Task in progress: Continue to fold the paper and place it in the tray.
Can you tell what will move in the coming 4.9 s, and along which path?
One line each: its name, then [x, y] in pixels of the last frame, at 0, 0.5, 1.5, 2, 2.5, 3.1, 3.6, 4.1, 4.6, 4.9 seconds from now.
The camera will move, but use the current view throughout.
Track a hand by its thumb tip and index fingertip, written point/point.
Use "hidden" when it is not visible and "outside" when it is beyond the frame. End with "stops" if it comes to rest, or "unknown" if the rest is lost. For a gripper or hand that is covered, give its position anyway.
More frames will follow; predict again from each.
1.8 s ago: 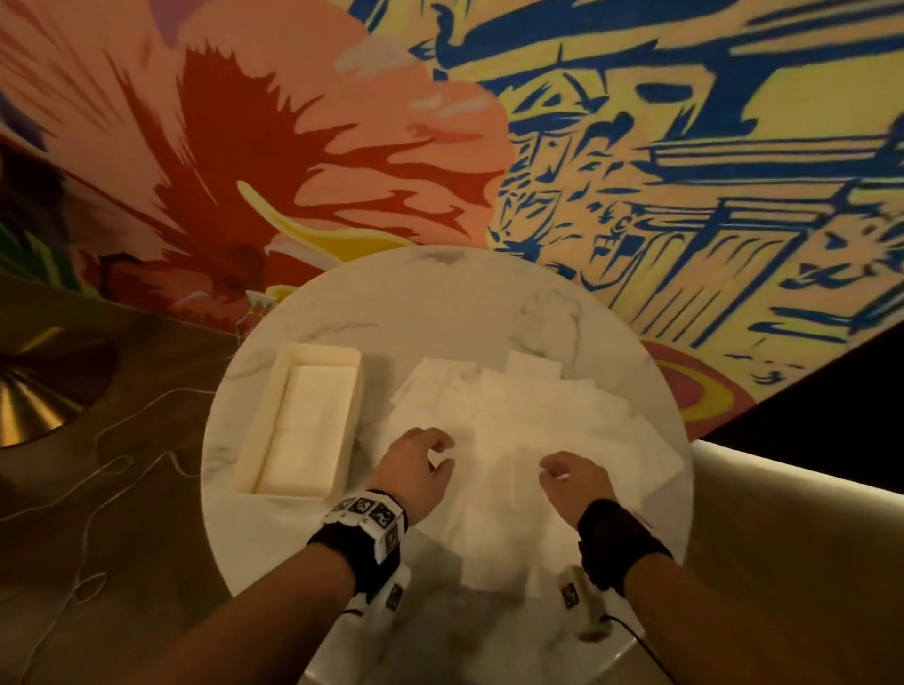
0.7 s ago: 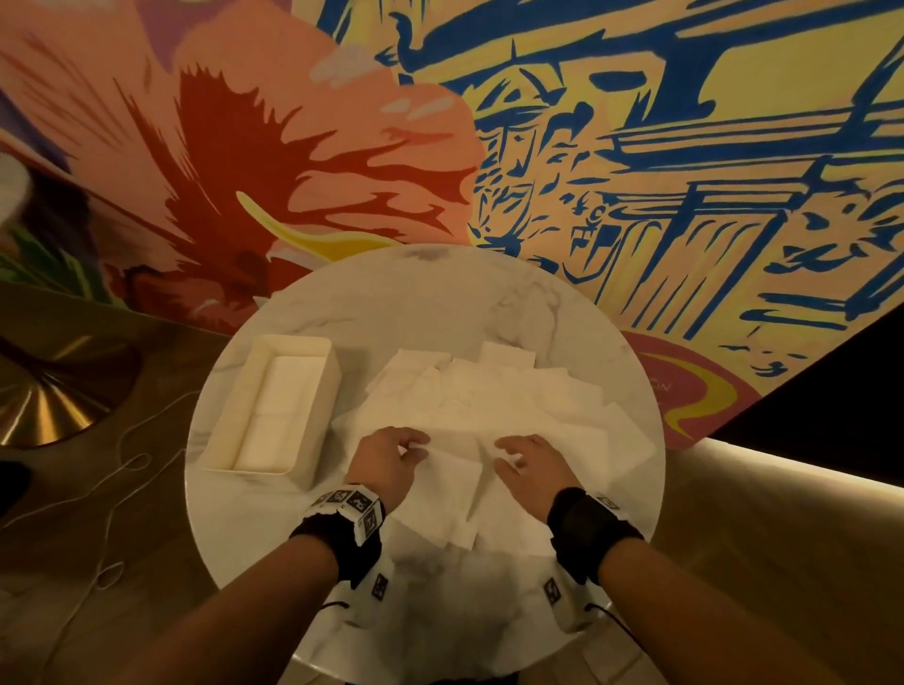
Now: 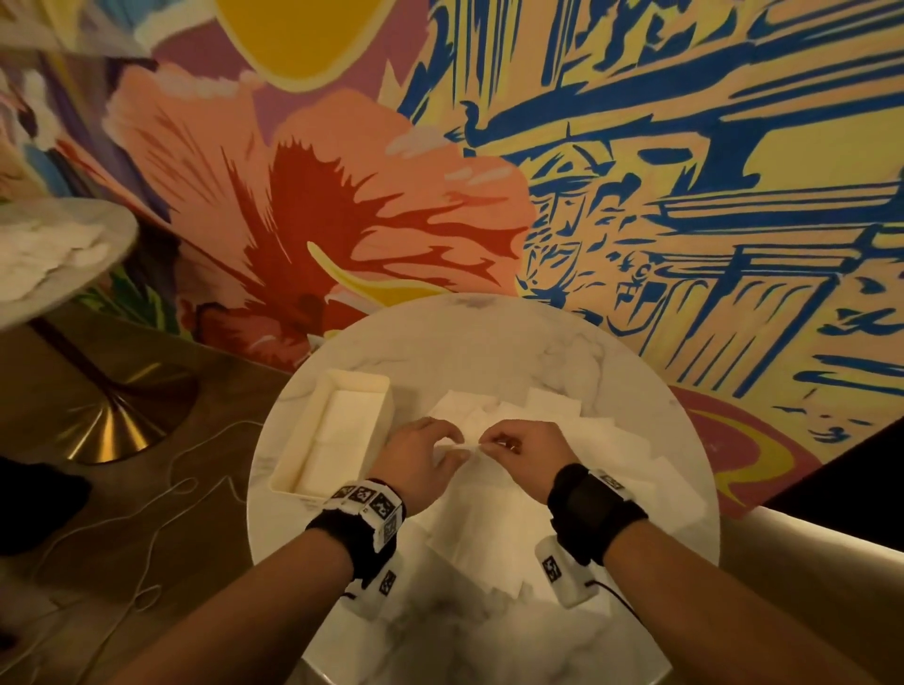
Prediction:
white paper sheet: [470, 469] [475, 458] [456, 415] [401, 427] [341, 425] [322, 469] stops
left hand: [466, 448]/[462, 441] [455, 420]/[453, 414] [444, 438]/[439, 417] [390, 445]/[388, 419] [276, 453]/[282, 449] [265, 473]/[278, 454] [268, 469]/[280, 450] [401, 434]/[411, 428] [518, 494]/[519, 477] [525, 493]/[521, 474]
right hand: [484, 445]/[479, 447] [498, 419]/[495, 424] [471, 438]/[477, 433] [427, 396]/[425, 392] [376, 397]/[376, 396] [351, 446]/[350, 454] [352, 437]/[352, 426] [500, 445]/[498, 438] [588, 501]/[591, 486] [583, 501]/[580, 487]

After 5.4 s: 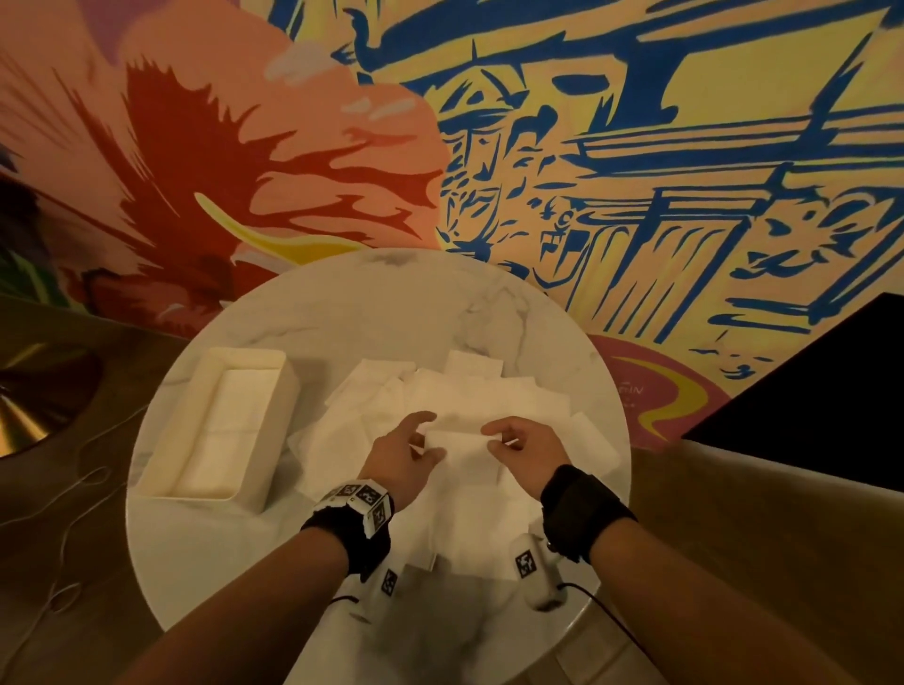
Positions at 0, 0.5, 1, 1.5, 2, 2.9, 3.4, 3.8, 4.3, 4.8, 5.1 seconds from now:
white paper sheet: [463, 455] [421, 434] [390, 425] [376, 387] [346, 387] [246, 379] [248, 400] stops
left hand: [443, 446]/[438, 416] [384, 411]/[383, 413] [352, 400]/[355, 407] [334, 402]/[320, 379] [303, 406]/[300, 384] [161, 429]/[161, 412] [159, 441]/[168, 421] [160, 442]/[166, 420] [251, 411]/[252, 382] [396, 466]/[399, 446] [432, 471]/[429, 449]
right hand: [489, 445]/[481, 437] [438, 406]/[434, 404] [380, 402]/[377, 406] [350, 404]/[379, 361] [361, 404]/[368, 397] [255, 344]/[254, 347] [256, 366]/[253, 370] [250, 370]/[258, 360] [386, 363]/[388, 371] [496, 472]/[496, 467] [500, 484]/[498, 471]

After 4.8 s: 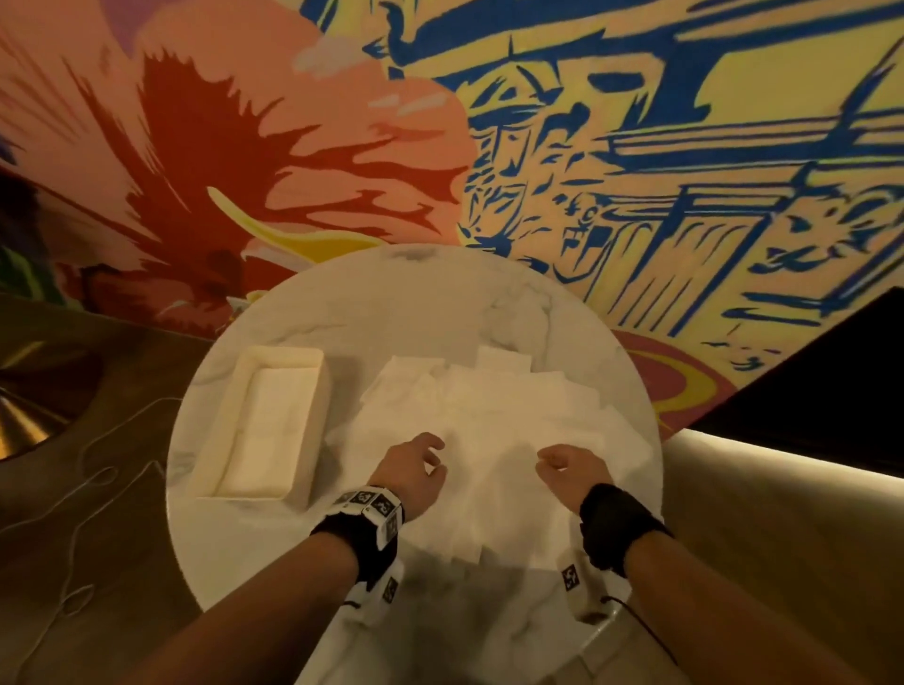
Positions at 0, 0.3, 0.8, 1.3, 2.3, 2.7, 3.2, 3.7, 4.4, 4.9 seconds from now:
white paper sheet: [501, 497] [501, 497] [494, 472] [449, 427] [436, 434] [427, 395] [402, 401] [335, 408] [277, 391] [285, 396]
left hand: [444, 463]/[443, 443] [477, 467]/[471, 445] [472, 447]/[478, 434] [423, 412]/[432, 400] [406, 394]/[411, 394] [407, 403]/[398, 400] [375, 403]/[369, 397] [299, 423]/[294, 425] [207, 445]/[208, 428] [206, 444]/[209, 426]
right hand: [539, 466]/[536, 461] [543, 479]/[537, 466] [538, 485]/[533, 468] [472, 417]/[472, 401] [456, 390]/[453, 396] [424, 406]/[442, 369] [436, 386]/[440, 369] [349, 370]/[349, 374] [284, 355]/[281, 359] [290, 365]/[298, 362]

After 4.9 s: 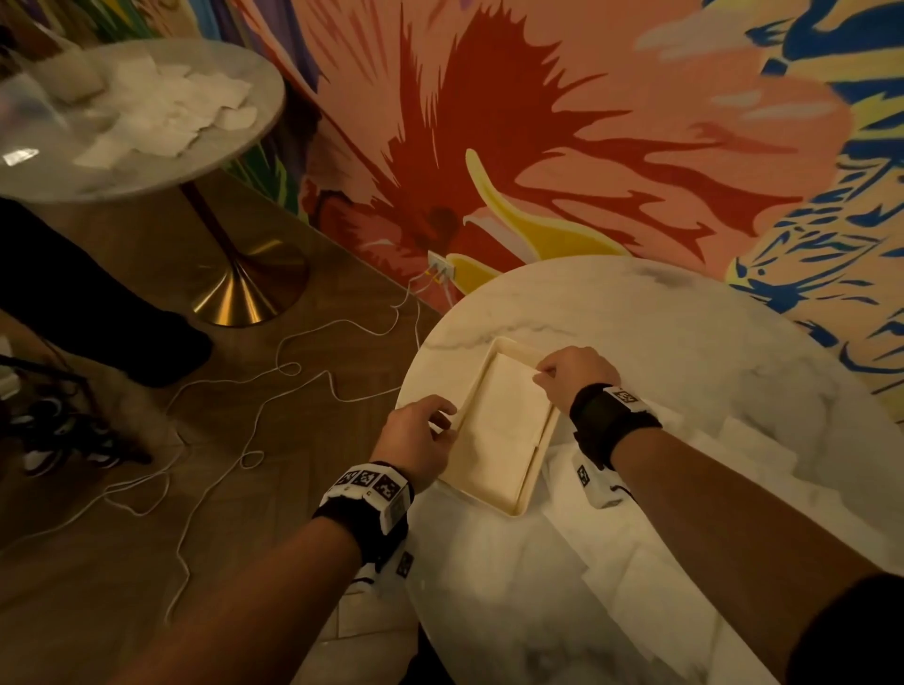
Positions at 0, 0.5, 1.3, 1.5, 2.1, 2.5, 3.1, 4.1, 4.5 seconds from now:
white paper sheet: hidden hidden hidden [758, 642] [789, 660] [818, 620] [784, 591] [684, 520] [679, 482]
left hand: [451, 427]/[457, 409] [451, 427]/[457, 411] [604, 453]/[609, 435] [683, 510]/[690, 501] [767, 616]/[754, 586] [773, 583]/[781, 578] [770, 547]/[758, 533] [651, 459]/[650, 461] [656, 488]/[652, 468]
right hand: [537, 373]/[540, 369] [491, 415]/[484, 381] [690, 428]/[678, 428] [779, 532]/[766, 532] [800, 645]/[790, 617] [830, 631]/[833, 600] [795, 552]/[797, 554] [731, 480]/[729, 486] [661, 503]/[674, 467]

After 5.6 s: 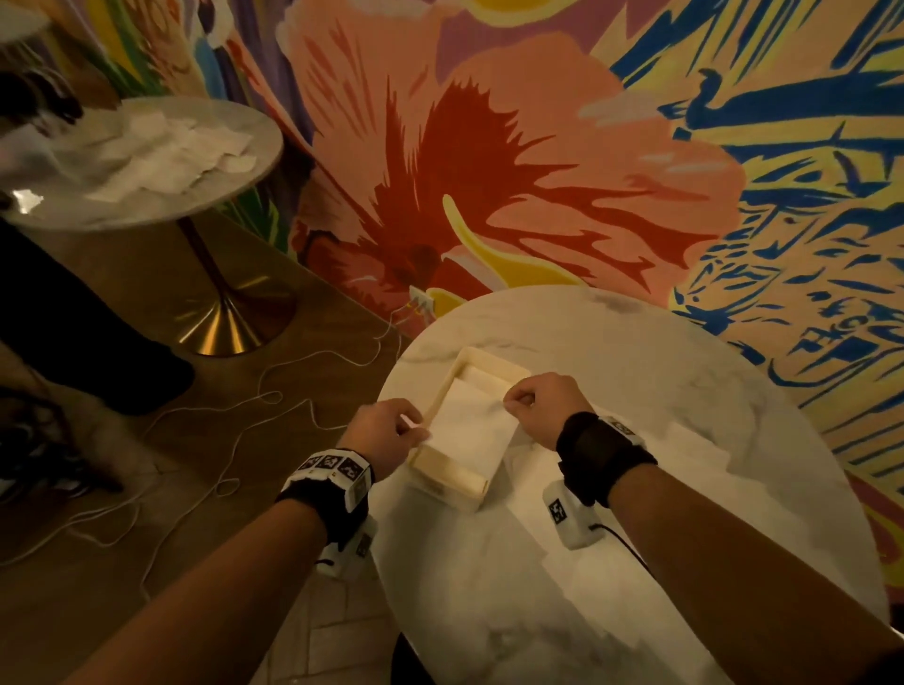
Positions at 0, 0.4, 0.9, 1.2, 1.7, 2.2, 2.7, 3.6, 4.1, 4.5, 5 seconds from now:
white paper sheet: [472, 427] [453, 452] stops
white paper sheet: hidden hidden hidden hidden [627, 561] [640, 564] [661, 533] [650, 498] [605, 452] [552, 439] [486, 391]
left hand: [428, 429]/[422, 420] [409, 439]/[411, 432] [410, 437]/[410, 426] [469, 417]/[471, 396] [596, 501]/[599, 489] [614, 545]/[608, 516] [635, 498]/[643, 499] [642, 472]/[631, 451] [592, 447]/[582, 434] [528, 456]/[529, 436] [423, 419]/[427, 404]
right hand: [509, 403]/[504, 408] [484, 431]/[481, 441] [480, 428]/[479, 419] [538, 427]/[534, 408] [689, 551]/[684, 530] [681, 574]/[676, 540] [691, 536]/[692, 529] [691, 470]/[689, 471] [629, 483]/[631, 485] [590, 429]/[592, 420] [520, 375]/[520, 375]

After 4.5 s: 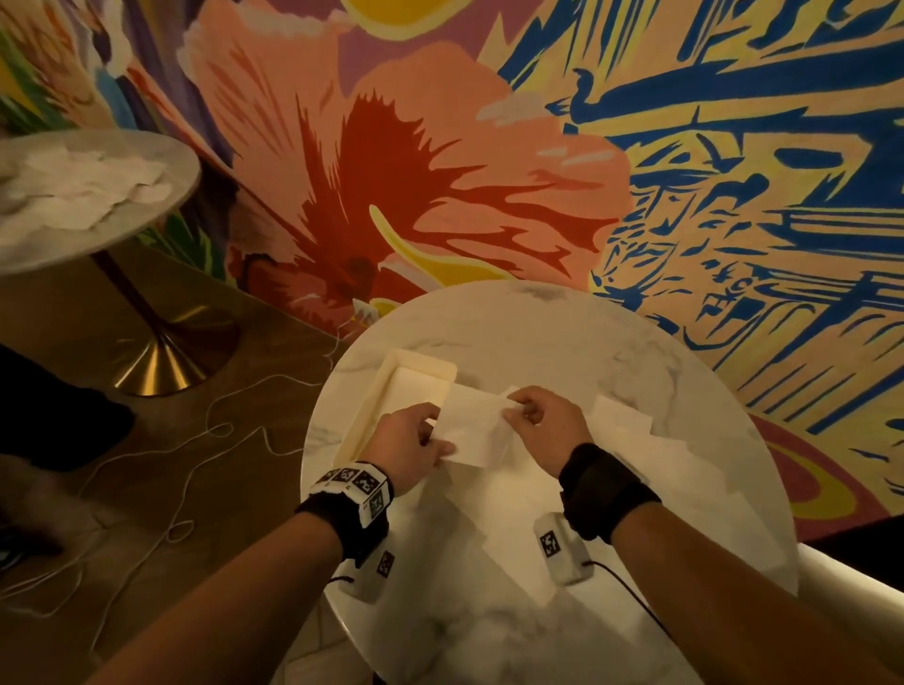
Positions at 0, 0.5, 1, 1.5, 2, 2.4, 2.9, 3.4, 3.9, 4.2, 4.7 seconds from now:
white paper sheet: [472, 425] [412, 389] [412, 401] [399, 398] [403, 403] stops
white paper sheet: hidden hidden hidden hidden hidden hidden hidden [531, 519] [531, 519] [536, 505] [539, 469]
left hand: [450, 444]/[449, 425] [350, 425]/[353, 409] [350, 424]/[353, 413] [350, 424]/[354, 415] [350, 424]/[355, 414] [349, 426]/[354, 415] [353, 419]/[352, 401] [490, 435]/[492, 422] [540, 506]/[531, 471] [541, 487]/[544, 462] [552, 441]/[558, 437]
right hand: [505, 409]/[507, 401] [442, 369]/[443, 369] [427, 384]/[430, 381] [398, 404]/[402, 383] [396, 423]/[398, 387] [402, 415]/[396, 393] [398, 401]/[397, 377] [588, 448]/[586, 443] [603, 540]/[594, 515] [608, 533]/[597, 511] [594, 464]/[591, 460]

